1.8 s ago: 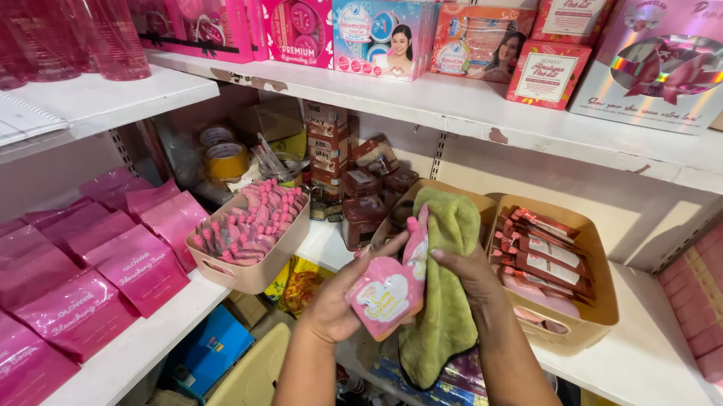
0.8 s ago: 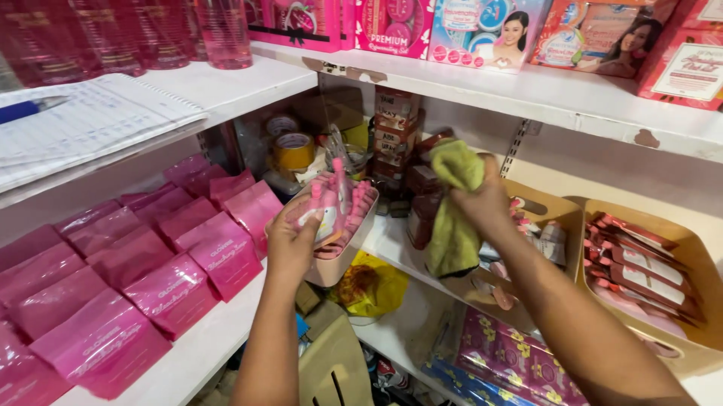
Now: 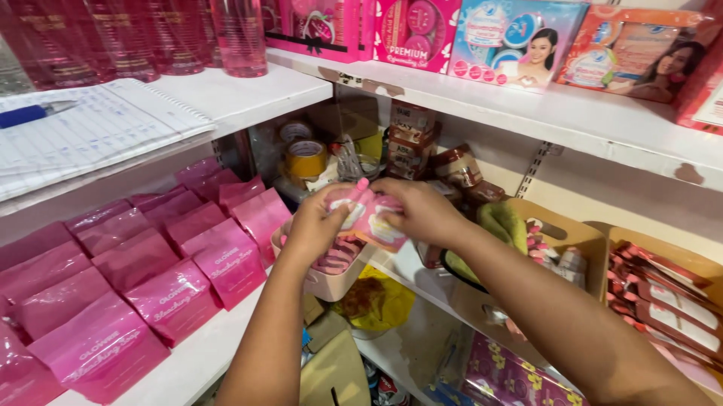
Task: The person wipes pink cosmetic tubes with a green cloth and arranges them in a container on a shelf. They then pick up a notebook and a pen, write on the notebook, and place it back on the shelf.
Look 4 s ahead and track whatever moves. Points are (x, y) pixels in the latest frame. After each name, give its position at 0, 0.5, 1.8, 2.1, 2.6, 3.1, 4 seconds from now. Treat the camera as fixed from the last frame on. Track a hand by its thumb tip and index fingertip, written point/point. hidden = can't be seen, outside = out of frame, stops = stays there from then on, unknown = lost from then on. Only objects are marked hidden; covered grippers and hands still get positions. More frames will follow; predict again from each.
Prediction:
green cloth: (495, 231) (495, 231) (495, 231) (495, 231) (495, 231) (460, 266) (536, 321)
pink twin spouted cosmetic pouch: (364, 217) (342, 190) (326, 211) (325, 217) hidden hidden hidden
left hand: (352, 208)/(353, 186) (342, 252)/(313, 222) (352, 264)/(322, 223) (349, 266)/(319, 223) (349, 269)/(294, 228) (328, 268)/(278, 233) (497, 268)/(488, 253)
right hand: (380, 220)/(371, 182) (360, 176)/(353, 171) (339, 204)/(325, 201) (337, 226)/(324, 218) (358, 214)/(348, 205) (443, 256)/(464, 210) (538, 283)/(567, 245)

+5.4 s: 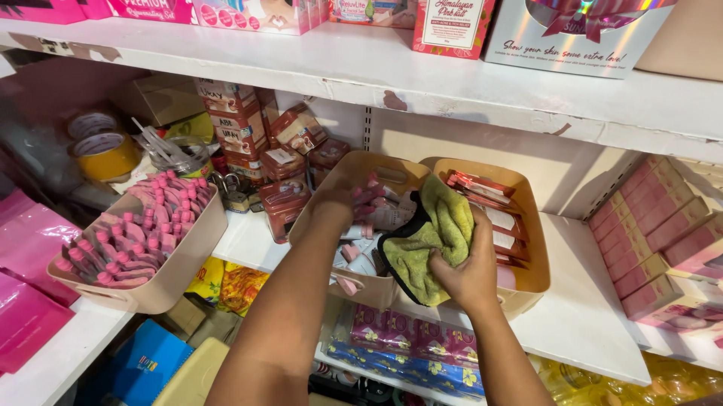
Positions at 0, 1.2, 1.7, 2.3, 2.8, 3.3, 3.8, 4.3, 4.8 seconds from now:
green cloth: (429, 239) (308, 264) (315, 269) (381, 252) (349, 258) (358, 240) (372, 252) (283, 328) (267, 292)
pink twin spouted cosmetic pouch: hidden (292, 246) (295, 239) (310, 266) (303, 237) (316, 237) (310, 242) (221, 262) (247, 280)
left hand: (350, 203)/(348, 202) (291, 251)/(318, 233) (315, 270)/(319, 233) (268, 249)/(305, 227) (312, 267)/(342, 245) (324, 267)/(356, 249) (278, 249)/(309, 232) (255, 248)/(280, 244) (227, 245)/(284, 223)
right hand: (435, 251)/(463, 206) (337, 269)/(351, 216) (337, 272)/(369, 223) (386, 230)/(380, 217) (353, 261)/(390, 221) (354, 265)/(388, 219) (376, 253)/(382, 190) (316, 336)/(304, 269) (289, 301)/(297, 242)

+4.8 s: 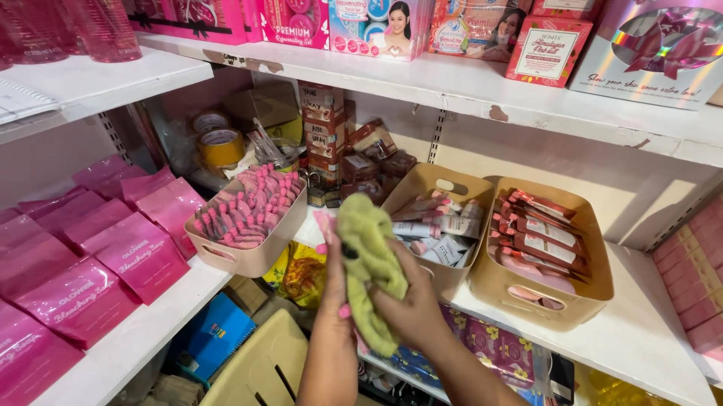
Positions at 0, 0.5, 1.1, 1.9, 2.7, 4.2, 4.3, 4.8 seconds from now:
green cloth: (369, 268) (369, 240) (357, 281) (445, 216) (464, 221) stops
pink twin spouted cosmetic pouch: (334, 265) (358, 311) (314, 236) (365, 267) (307, 191) (264, 164) (263, 168) (261, 199)
left hand: (325, 232)/(367, 221) (342, 247)/(386, 233) (298, 227)/(361, 221) (331, 221)/(388, 219) (325, 171)/(246, 163) (237, 217)/(246, 201) (234, 211)/(245, 197) (237, 205)/(244, 193)
right hand: (376, 285)/(386, 235) (375, 268)/(379, 225) (367, 296)/(372, 255) (451, 220)/(460, 181) (311, 226)/(305, 200) (269, 157)/(269, 154) (268, 163)/(269, 161) (267, 208)/(266, 203)

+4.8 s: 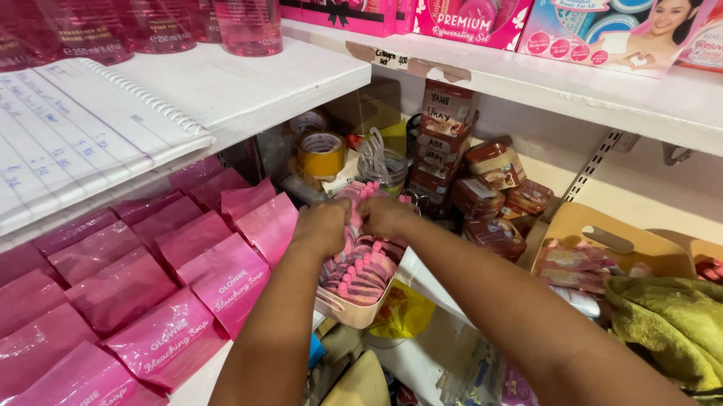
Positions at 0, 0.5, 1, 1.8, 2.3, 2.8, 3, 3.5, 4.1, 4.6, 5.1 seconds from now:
green cloth: (671, 329) (671, 329) (671, 329) (668, 341) (589, 321) (630, 363) (635, 363) (608, 326) (546, 321) (604, 328) (626, 338)
pink twin spouted cosmetic pouch: hidden hidden hidden hidden hidden hidden hidden (560, 288) (495, 332) outside (575, 369)
left hand: (335, 231)/(344, 218) (356, 270)/(326, 240) (390, 266)/(325, 250) (443, 303)/(417, 268) (555, 329)/(553, 304) (513, 275)/(509, 266) (518, 255)/(518, 244) (555, 296)/(570, 282) (515, 343)/(530, 303) (595, 396)/(617, 350) outside/(587, 343)
right hand: (360, 232)/(359, 226) (373, 227)/(362, 216) (373, 229)/(359, 222) (557, 327)/(570, 256) (613, 337)/(647, 289) (630, 400)/(699, 394) (637, 400)/(717, 378) (581, 372)/(630, 336) (549, 366)/(572, 310) (602, 369)/(606, 304) (615, 371)/(635, 319)

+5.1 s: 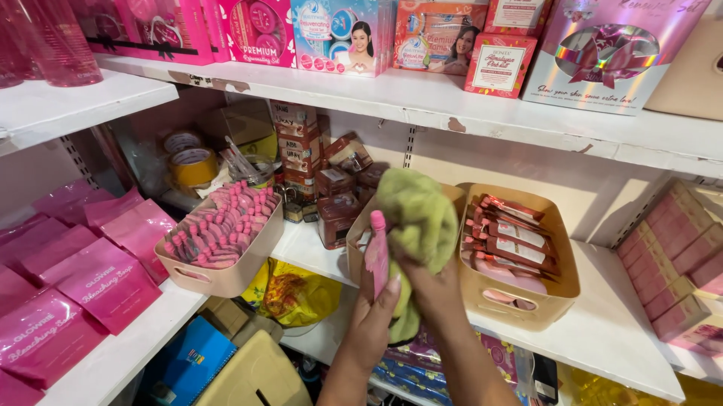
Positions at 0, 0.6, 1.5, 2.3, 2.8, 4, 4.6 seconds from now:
green cloth: (416, 235) (462, 237) (346, 326) (456, 235) (387, 223) (351, 271) (350, 296)
pink twin spouted cosmetic pouch: (377, 257) (384, 238) (329, 252) (335, 287) (390, 301) (336, 293) (295, 265)
left hand: (394, 280)/(391, 243) (357, 262)/(359, 251) (298, 267)/(314, 268) (331, 267)/(303, 235) (394, 275)/(383, 236) (326, 259)/(320, 226) (282, 248)/(251, 237)
right hand: (399, 251)/(414, 220) (445, 241)/(484, 214) (395, 332)/(370, 279) (472, 237)/(483, 207) (394, 228)/(403, 202) (357, 264)/(363, 238) (373, 270)/(380, 230)

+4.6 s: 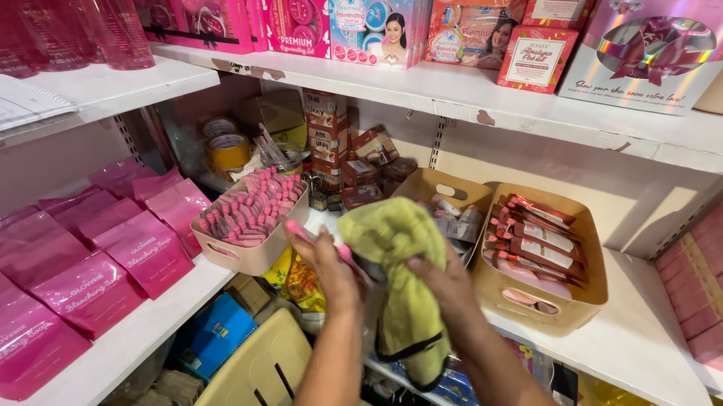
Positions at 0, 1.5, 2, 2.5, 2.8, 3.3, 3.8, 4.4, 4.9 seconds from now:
green cloth: (401, 276) (390, 227) stops
pink twin spouted cosmetic pouch: (330, 250) (288, 156) (266, 170) (276, 161) (279, 177) (268, 202) (267, 214) hidden hidden
left hand: (319, 233)/(290, 221) (240, 212)/(233, 189) (261, 222)/(249, 203) (268, 225)/(256, 210) (265, 225)/(253, 211) (262, 226)/(245, 214) (273, 234)/(219, 207) (261, 238)/(229, 228) (265, 240)/(237, 229)
right hand: (409, 261)/(416, 222) (300, 164)/(286, 150) (281, 174)/(265, 163) (288, 167)/(273, 150) (291, 183)/(276, 165) (282, 209)/(269, 190) (272, 218)/(261, 212) (265, 248)/(246, 228) (267, 250)/(249, 233)

